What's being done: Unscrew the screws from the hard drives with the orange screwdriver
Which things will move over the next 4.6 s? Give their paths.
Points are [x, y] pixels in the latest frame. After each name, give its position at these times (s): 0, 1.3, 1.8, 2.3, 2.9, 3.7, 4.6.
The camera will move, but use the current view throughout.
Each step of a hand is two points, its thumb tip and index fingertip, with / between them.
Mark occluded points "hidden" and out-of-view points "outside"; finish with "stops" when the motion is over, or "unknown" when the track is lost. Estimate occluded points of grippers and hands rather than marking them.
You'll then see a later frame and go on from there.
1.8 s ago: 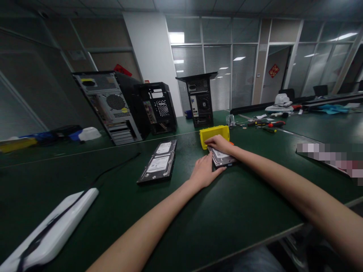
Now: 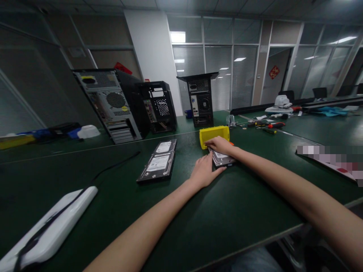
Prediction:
left hand: [226, 167]/[215, 152] [226, 168]/[216, 156] [226, 168]/[217, 159] [226, 167]/[217, 157] [211, 148]/[209, 147] [204, 147]/[206, 147] [205, 149]/[206, 148]

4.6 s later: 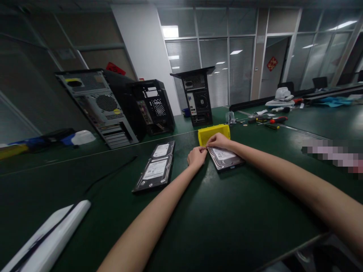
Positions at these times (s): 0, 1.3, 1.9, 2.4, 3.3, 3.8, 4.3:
orange and black screwdriver: hidden hidden hidden hidden hidden [242, 150] [237, 122]
right hand: [207, 145]/[207, 145] [209, 144]/[209, 147] [208, 144]/[209, 147] [209, 143]/[210, 147] [208, 140]/[208, 143] [235, 148]/[240, 147] [231, 115]/[224, 107]

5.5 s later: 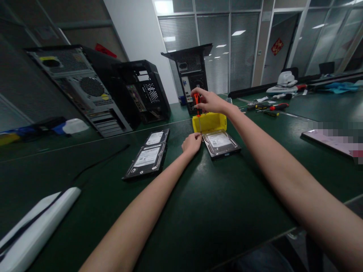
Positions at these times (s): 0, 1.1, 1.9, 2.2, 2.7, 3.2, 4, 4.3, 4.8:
right hand: [198, 107]/[192, 98] [199, 108]/[194, 98] [195, 110]/[190, 99] [193, 103]/[188, 99] [191, 104]/[191, 100] [190, 103]/[192, 101] [189, 102]/[191, 100] [191, 94]/[190, 100] [190, 96]/[190, 101]

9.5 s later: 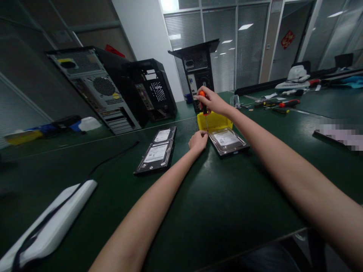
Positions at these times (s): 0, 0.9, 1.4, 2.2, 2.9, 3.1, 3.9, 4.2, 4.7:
right hand: [195, 96]/[196, 97] [196, 94]/[197, 97] [195, 94]/[196, 97] [201, 88]/[196, 96] [193, 95]/[195, 98] [194, 94]/[197, 98] [201, 92]/[195, 94] [199, 93]/[196, 97] [195, 97]/[195, 99]

